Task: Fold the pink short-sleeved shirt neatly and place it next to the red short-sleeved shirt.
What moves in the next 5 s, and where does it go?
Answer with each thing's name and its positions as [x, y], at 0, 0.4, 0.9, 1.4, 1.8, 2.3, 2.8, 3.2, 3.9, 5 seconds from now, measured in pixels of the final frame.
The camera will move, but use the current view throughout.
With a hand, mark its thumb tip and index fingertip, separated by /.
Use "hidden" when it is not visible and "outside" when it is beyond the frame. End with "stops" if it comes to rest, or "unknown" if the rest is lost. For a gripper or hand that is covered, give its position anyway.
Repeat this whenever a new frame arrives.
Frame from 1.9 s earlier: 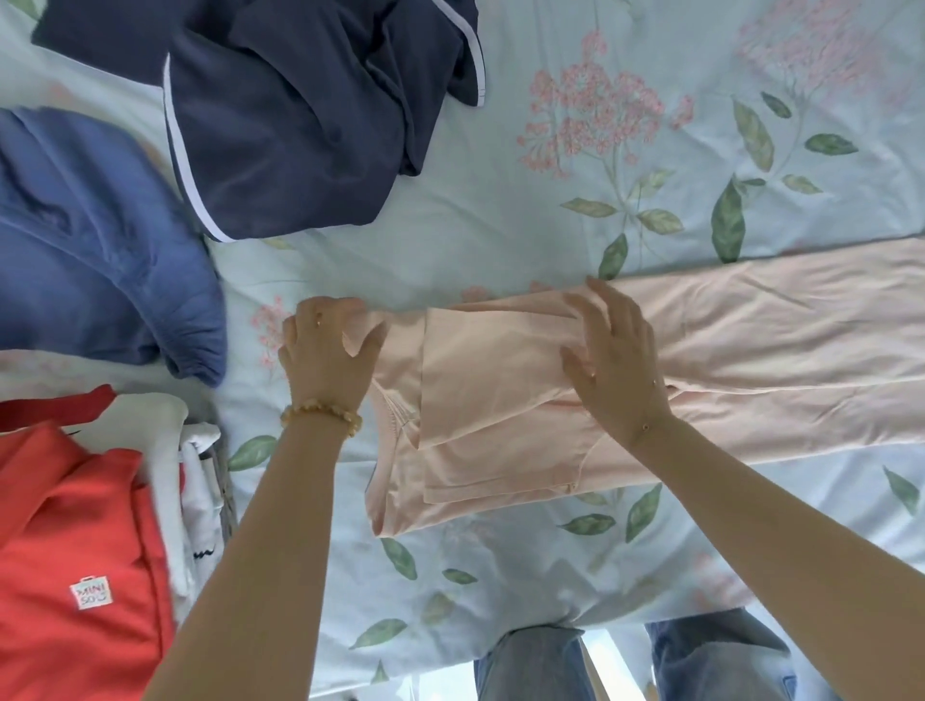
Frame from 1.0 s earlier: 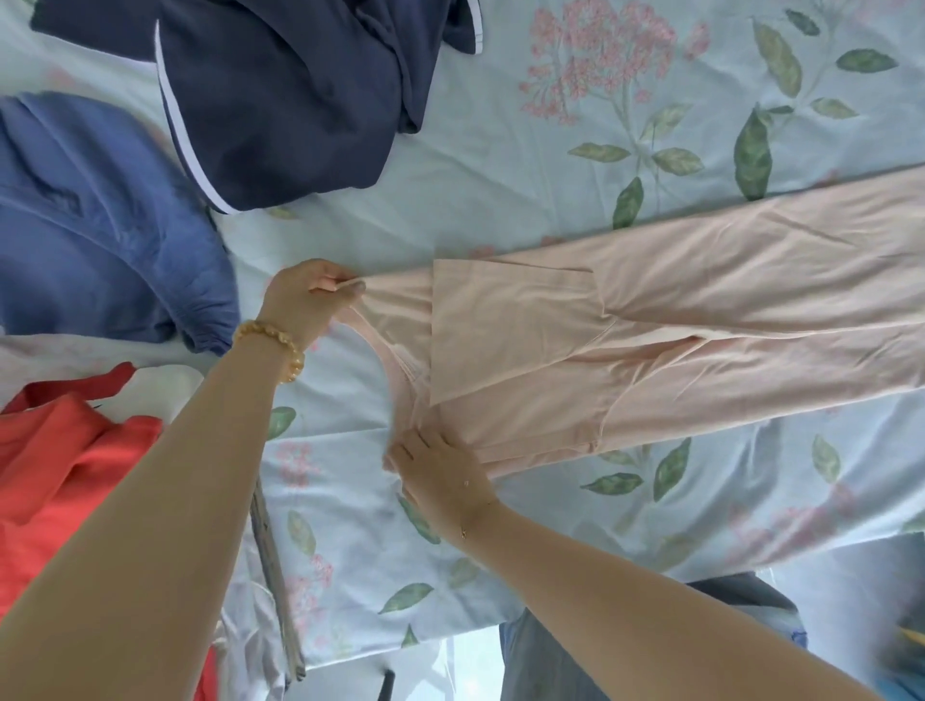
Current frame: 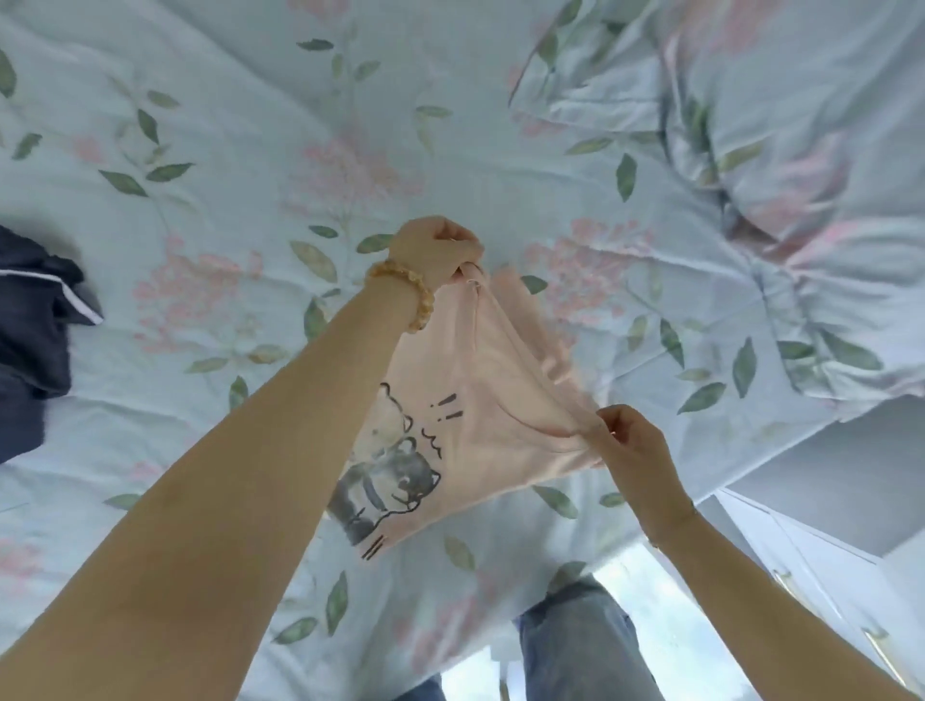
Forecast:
pink T-shirt with cartoon dogs: [441, 426] [489, 382] [465, 392] [208, 565] hidden hidden outside outside outside outside
left hand: [478, 253]/[472, 248] [492, 280]/[481, 257] [494, 305]/[480, 318] [154, 473]/[190, 420] outside outside outside outside outside outside
right hand: [580, 421]/[585, 431] [622, 410]/[637, 406] [557, 399]/[548, 385] [397, 472]/[398, 438] outside outside outside outside outside outside

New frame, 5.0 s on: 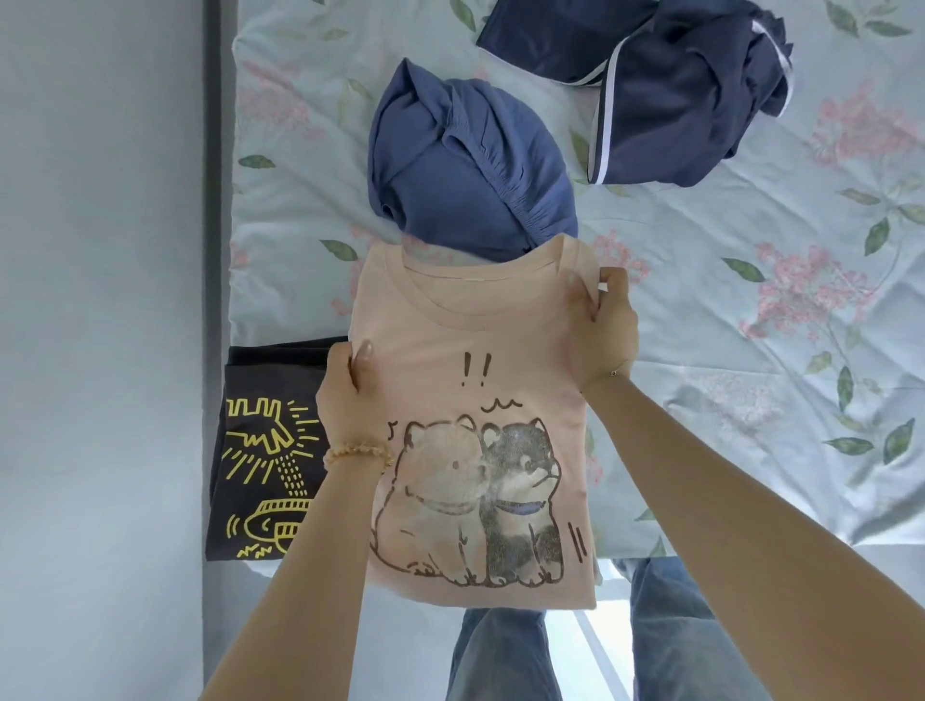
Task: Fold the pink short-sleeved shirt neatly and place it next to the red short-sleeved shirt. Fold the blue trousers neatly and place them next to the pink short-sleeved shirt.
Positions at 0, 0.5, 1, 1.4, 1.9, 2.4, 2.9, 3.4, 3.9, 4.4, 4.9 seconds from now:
pink T-shirt with cartoon dogs: [474, 426] [493, 399] stops
blue elastic-waist trousers: [473, 166] [473, 166] [468, 165] [468, 158] outside hidden hidden hidden hidden hidden outside
left hand: [360, 341]/[363, 370] [459, 353]/[448, 305] [470, 349]/[442, 301] [471, 347]/[444, 295] [595, 39]/outside unknown
right hand: [579, 276]/[588, 285] [493, 359]/[503, 307] [555, 234]/[573, 223] [553, 167]/[564, 190] unknown

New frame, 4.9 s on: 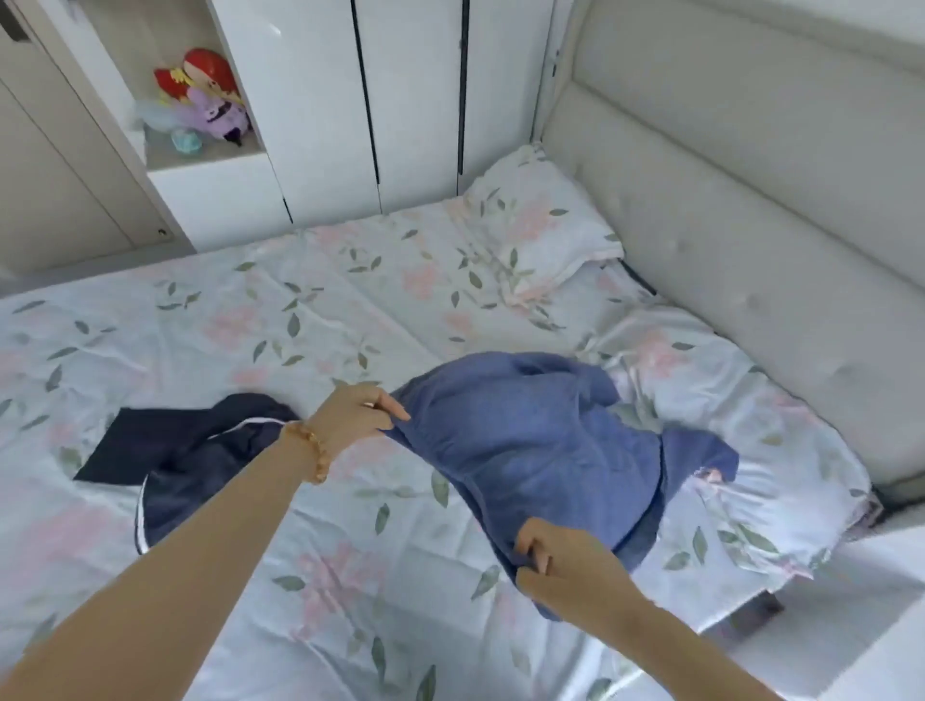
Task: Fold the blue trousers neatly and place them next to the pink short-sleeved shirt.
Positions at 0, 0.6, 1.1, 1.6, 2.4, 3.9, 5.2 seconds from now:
blue elastic-waist trousers: [556, 448] [397, 576] [394, 584] [394, 584] [430, 584] [461, 576] [420, 569]
left hand: [383, 422]/[403, 416] [206, 658]/[229, 646] [256, 683]/[255, 634] [502, 613]/[490, 590] [560, 590]/[567, 584] [615, 511]/[608, 504] [437, 442]/[420, 439]
right hand: [520, 565]/[526, 558] outside outside [564, 582]/[562, 574] [611, 548]/[631, 584] [668, 559]/[660, 536] [492, 396]/[471, 389]

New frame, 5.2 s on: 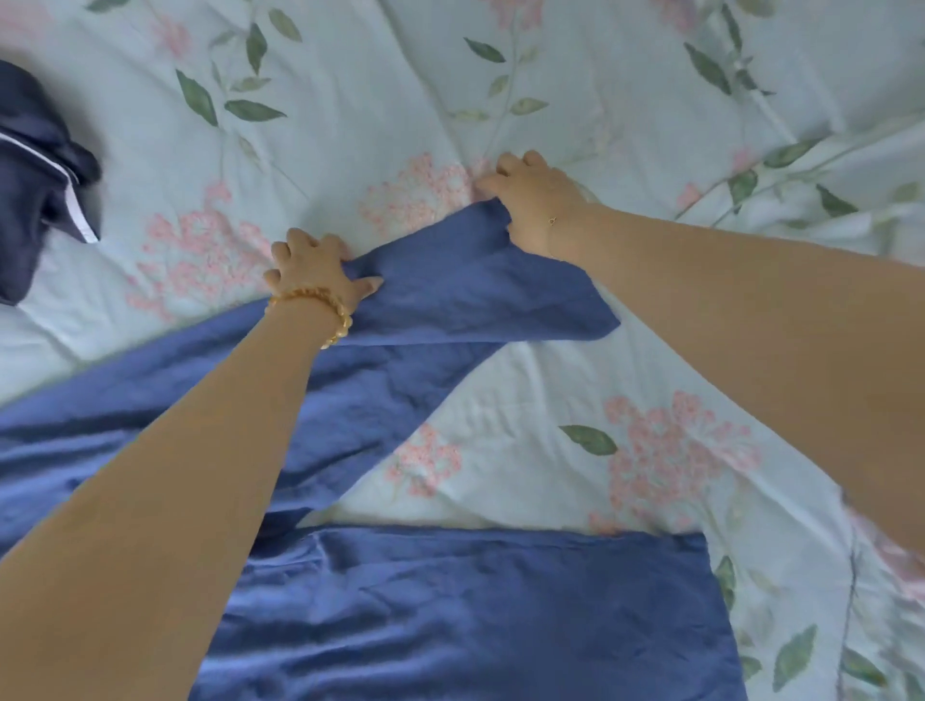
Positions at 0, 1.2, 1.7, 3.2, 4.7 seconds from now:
blue elastic-waist trousers: [311, 463] [358, 665] [349, 633] [210, 687] [283, 682]
left hand: [375, 277]/[345, 259] outside outside outside outside
right hand: [526, 210]/[485, 180] outside outside/[679, 700] outside outside

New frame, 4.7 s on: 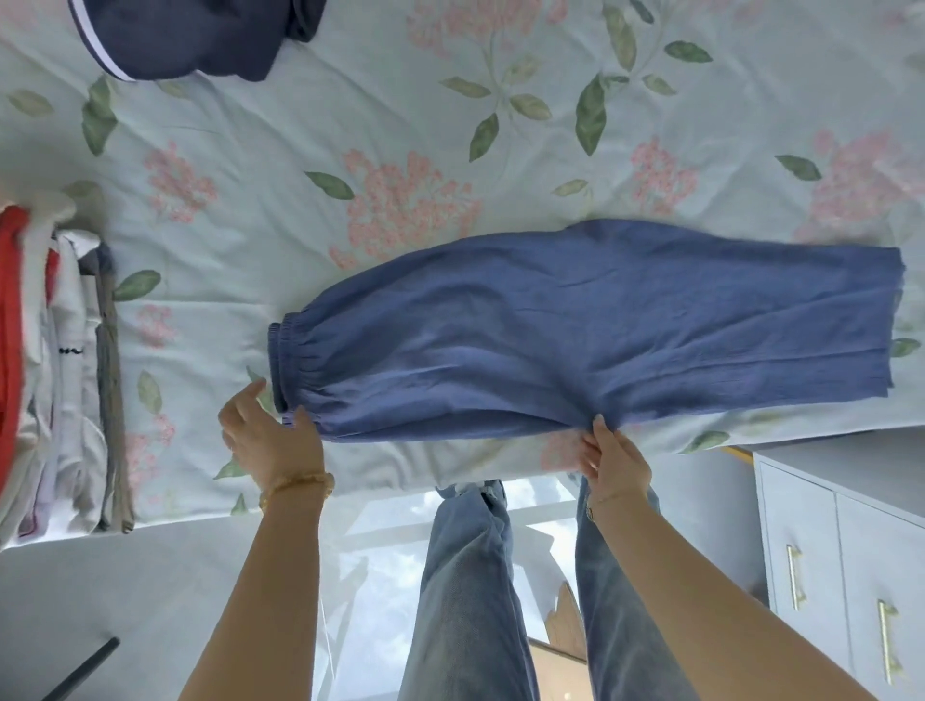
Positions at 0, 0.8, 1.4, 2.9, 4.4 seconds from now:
blue elastic-waist trousers: [585, 330] [604, 323] [625, 329] [626, 325] [594, 337]
left hand: [299, 412]/[270, 387] [525, 404]/[526, 408] [591, 257]/[556, 222] [537, 196]/[539, 192] [524, 360]/[536, 337]
right hand: [596, 417]/[587, 430] [801, 369]/[790, 367] [805, 376]/[792, 375] [790, 370]/[793, 373] [757, 314]/[754, 274]

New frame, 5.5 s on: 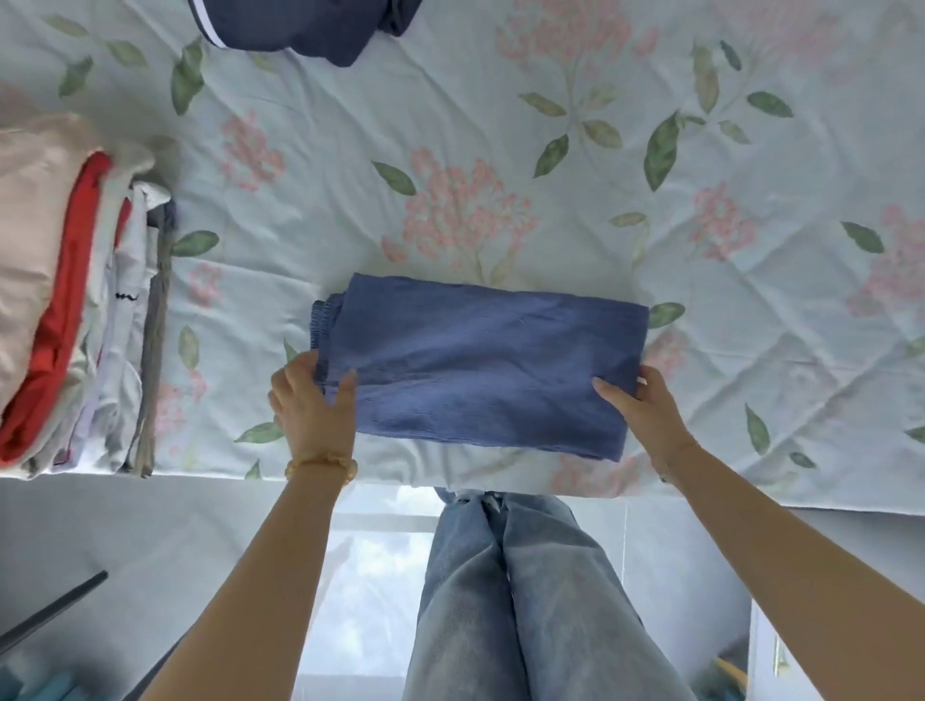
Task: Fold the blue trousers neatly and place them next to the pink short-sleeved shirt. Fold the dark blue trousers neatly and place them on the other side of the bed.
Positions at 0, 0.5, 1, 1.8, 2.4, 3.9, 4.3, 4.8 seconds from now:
blue elastic-waist trousers: [484, 366] [488, 368] [369, 338] [374, 366] outside outside stops
left hand: [351, 375]/[321, 362] [510, 409]/[502, 326] [273, 392]/[263, 374] [351, 393]/[372, 396] outside outside outside [225, 122]/[179, 29]
right hand: [593, 383]/[613, 372] [569, 391]/[585, 340] [289, 372]/[319, 301] [396, 318]/[425, 319] outside outside outside [296, 127]/[319, 64]

